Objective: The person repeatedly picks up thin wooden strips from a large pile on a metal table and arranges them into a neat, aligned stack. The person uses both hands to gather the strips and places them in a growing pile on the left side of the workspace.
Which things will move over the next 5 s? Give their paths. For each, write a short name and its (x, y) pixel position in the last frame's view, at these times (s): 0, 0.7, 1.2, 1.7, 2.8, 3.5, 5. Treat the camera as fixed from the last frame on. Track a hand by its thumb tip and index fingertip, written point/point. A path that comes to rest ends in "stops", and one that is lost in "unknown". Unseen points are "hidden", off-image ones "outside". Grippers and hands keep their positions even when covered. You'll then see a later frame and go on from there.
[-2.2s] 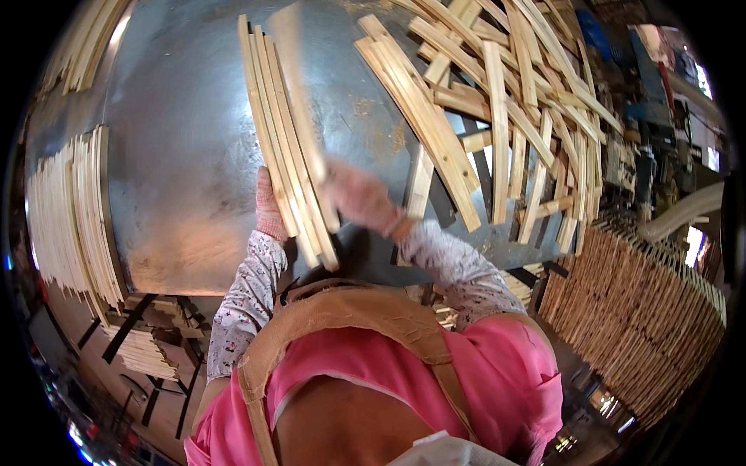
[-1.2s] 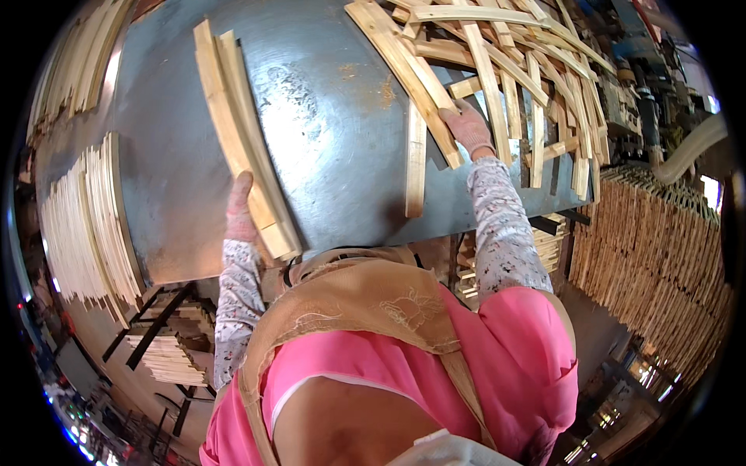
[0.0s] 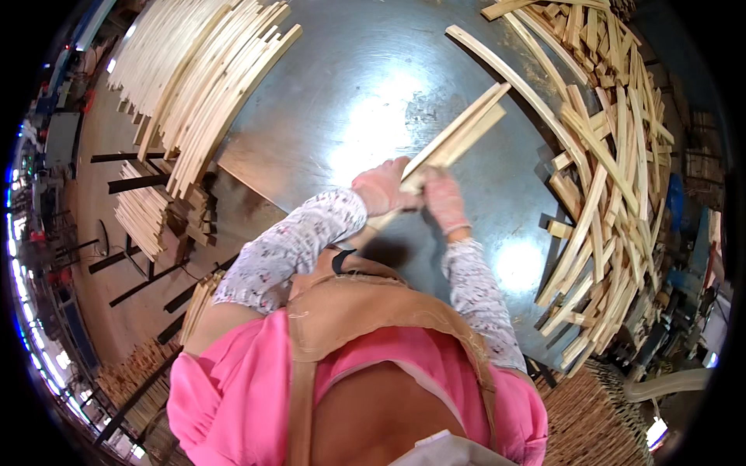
small bunch of wooden strips: (437, 149) (235, 97) (184, 76) (190, 79) (174, 68) stops
flat wooden strip: (507, 241) (507, 241) (507, 241) (400, 147) hidden hidden hidden
thin wooden strip: hidden (467, 44) (255, 111) (259, 111) hidden hidden hidden
pale wooden strip: hidden hidden hidden hidden (544, 183) (419, 140) hidden
left hand: (411, 191)/(397, 160) (219, 168)/(203, 154) (162, 105)/(159, 98) (178, 113)/(173, 94) (443, 200)/(442, 183) (421, 183)/(418, 184) (334, 141)/(329, 137)
right hand: (433, 172)/(435, 170) (484, 95)/(486, 77) (240, 123)/(274, 105) (379, 141)/(401, 139) (525, 229)/(534, 227) (542, 52)/(550, 48) (397, 174)/(410, 160)

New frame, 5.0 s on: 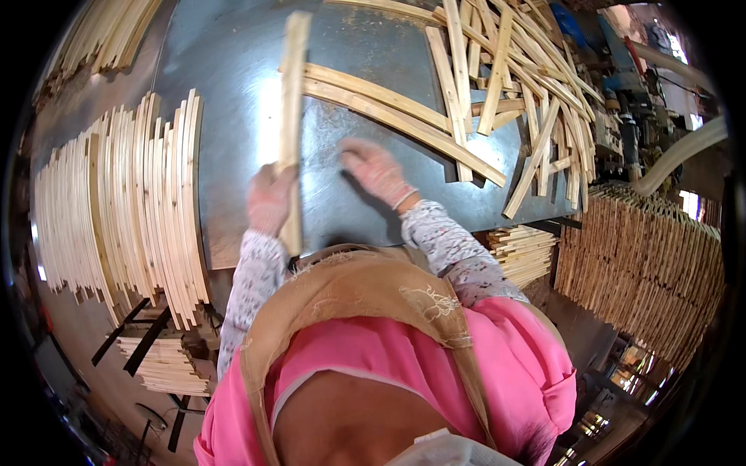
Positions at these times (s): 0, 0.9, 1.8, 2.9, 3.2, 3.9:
pair of long wooden strips: (390, 111) (390, 111) (390, 111) (283, 140) (236, 152) (127, 189)
pale wooden strip: (291, 134) (190, 199) (197, 184) hidden hidden hidden
yellowish wooden strip: (497, 70) (483, 61) (207, 171) (213, 199) stops
flat wooden strip: (449, 103) (449, 103) (423, 100) (293, 127) (283, 134) (208, 173)
left hand: (286, 174)/(275, 174) (210, 239)/(198, 241) (216, 245)/(193, 232) (307, 185)/(282, 166) (266, 211)/(240, 195) (154, 222)/(151, 225)
right hand: (354, 162)/(354, 143) (458, 105)/(474, 100) (421, 159)/(436, 141) (280, 114)/(300, 112) (271, 142)/(285, 133) (217, 214)/(220, 195)

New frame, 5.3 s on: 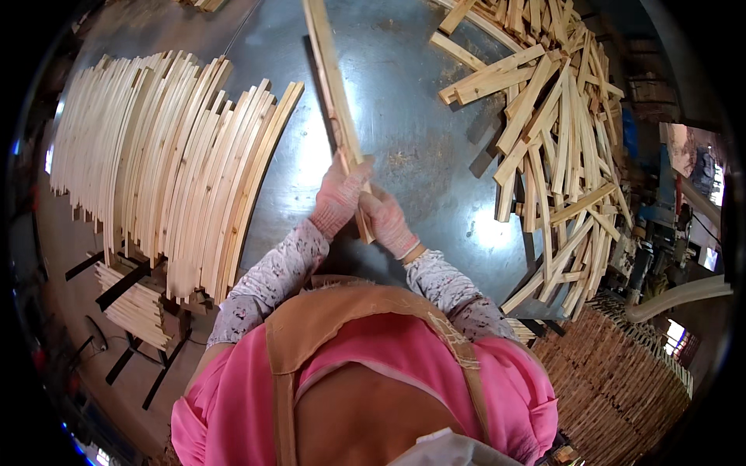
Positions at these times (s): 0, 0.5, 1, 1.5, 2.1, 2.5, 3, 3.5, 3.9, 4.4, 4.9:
flat wooden strip: (339, 116) (259, 174) (259, 174) (259, 174) (259, 174) (259, 174) (259, 174) hidden hidden hidden hidden
pair of wooden strips: (495, 77) (495, 76) (493, 89) (407, 162) (412, 161) (402, 154) (355, 171) (275, 184) (266, 185) hidden hidden
flat wooden strip: hidden hidden (524, 98) (533, 85) (434, 125) (423, 129) (392, 143) (363, 148) (343, 150) (273, 81) hidden
thin wooden strip: hidden hidden (554, 99) (554, 99) (544, 91) (526, 105) (416, 144) (379, 148) (357, 150) (291, 156) (297, 139)
left hand: (361, 169)/(357, 158) (366, 231)/(357, 216) (374, 181)/(366, 170) (400, 186)/(400, 189) (390, 161)/(418, 181) (385, 149)/(414, 164) (372, 197)/(352, 193) (279, 235)/(266, 210) (307, 227)/(296, 206) (245, 137)/(236, 133) (294, 18)/outside
right hand: (358, 203)/(355, 191) (507, 68)/(514, 75) (460, 104)/(472, 114) (497, 127)/(515, 119) (481, 119)/(497, 117) (492, 132)/(503, 122) (392, 226)/(387, 207) (352, 234)/(357, 214) (321, 237)/(326, 218) (269, 245)/(284, 218) (421, 130)/(452, 117)

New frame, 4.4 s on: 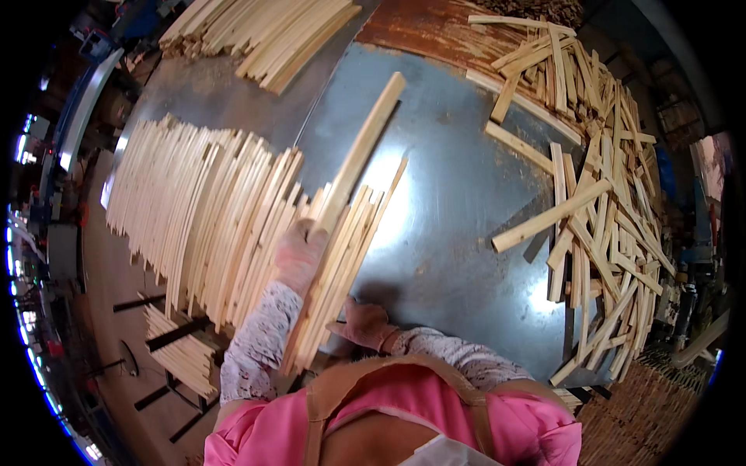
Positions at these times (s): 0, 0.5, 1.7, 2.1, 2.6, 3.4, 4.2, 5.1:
flat wooden strip: (554, 214) (554, 214) (375, 247) (362, 260) hidden hidden hidden hidden
flat wooden strip: hidden hidden (540, 230) (448, 243) (373, 249) (368, 261) hidden hidden
thin wooden strip: hidden hidden (525, 164) (512, 148) (523, 131) (445, 255) hidden hidden
long wooden strip: hidden hidden (539, 152) (539, 152) (539, 152) (503, 170) (447, 185) hidden
knotty wooden strip: hidden hidden hidden hidden hidden (517, 238) (481, 262) (453, 235)
left hand: (322, 232)/(311, 226) (362, 115)/(350, 92) (362, 294)/(350, 276) (444, 292)/(436, 289) (348, 306)/(339, 288) (398, 331)/(390, 320) (413, 244)/(403, 233) (441, 287)/(439, 279)
right hand: (339, 329)/(354, 305) (481, 226)/(509, 212) (538, 233)/(539, 220) (489, 169)/(475, 177) (503, 174)/(516, 164) (502, 169)/(498, 159) (477, 244)/(496, 236) (500, 214)/(483, 217)

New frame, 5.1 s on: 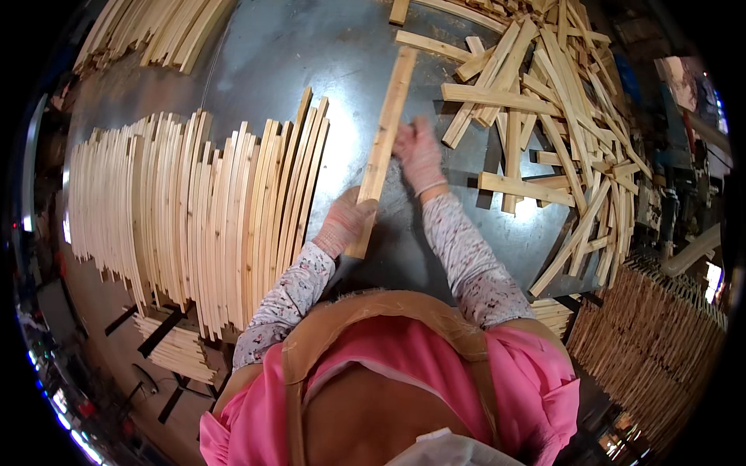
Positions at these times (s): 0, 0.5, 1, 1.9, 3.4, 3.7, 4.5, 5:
knotty wooden strip: (382, 149) (359, 159) (378, 159) (324, 196) hidden hidden hidden hidden
flat wooden strip: (501, 99) (486, 139) (404, 182) (320, 209) hidden hidden hidden hidden
flat wooden strip: (527, 189) (527, 189) (530, 192) (364, 196) hidden hidden hidden hidden
wide batch of aligned wooden strips: (251, 221) (251, 221) (251, 221) (251, 221) (310, 223) (316, 227) (263, 139) (284, 224)
left hand: (373, 205)/(372, 198) (356, 218)/(349, 199) (377, 213)/(383, 212) (326, 255)/(317, 240) (258, 233)/(226, 220) (260, 227)/(242, 213) (127, 218)/(148, 185) (233, 281)/(227, 254)
right hand: (424, 116)/(407, 122) (433, 141)/(424, 146) (486, 205)/(486, 181) (345, 196)/(370, 168) (331, 170)/(348, 144) (333, 178)/(346, 154) (354, 159)/(344, 121) (354, 257)/(355, 239)

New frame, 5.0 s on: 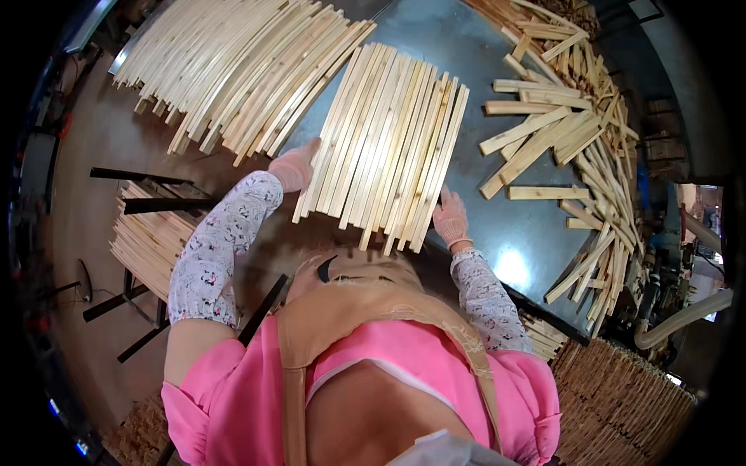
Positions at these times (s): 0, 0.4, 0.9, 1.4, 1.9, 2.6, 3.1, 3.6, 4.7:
wide batch of aligned wooden strips: (382, 146) (379, 126) (383, 131) (404, 111) (418, 129) (367, 129) (360, 131) (383, 131) (384, 131)
pale wooden strip: hidden hidden (226, 73) (103, 219) (163, 211) hidden hidden hidden hidden
long wooden strip: hidden hidden hidden hidden (340, 104) (310, 55) outside stops
left hand: (307, 168)/(313, 143) (311, 129)/(309, 112) (226, 96)/(206, 89) (121, 226)/(116, 237) (181, 225)/(178, 229) (270, 114)/(258, 99) (275, 89)/(241, 75) (294, 202)/(280, 203) (330, 105)/(316, 83)
right hand: (434, 198)/(440, 184) (420, 175)/(423, 162) (420, 170)/(430, 162) (446, 148)/(450, 161) (448, 164)/(455, 164) (412, 168)/(432, 158) (408, 166)/(435, 155) (456, 149)/(460, 147) (456, 163)/(464, 154)

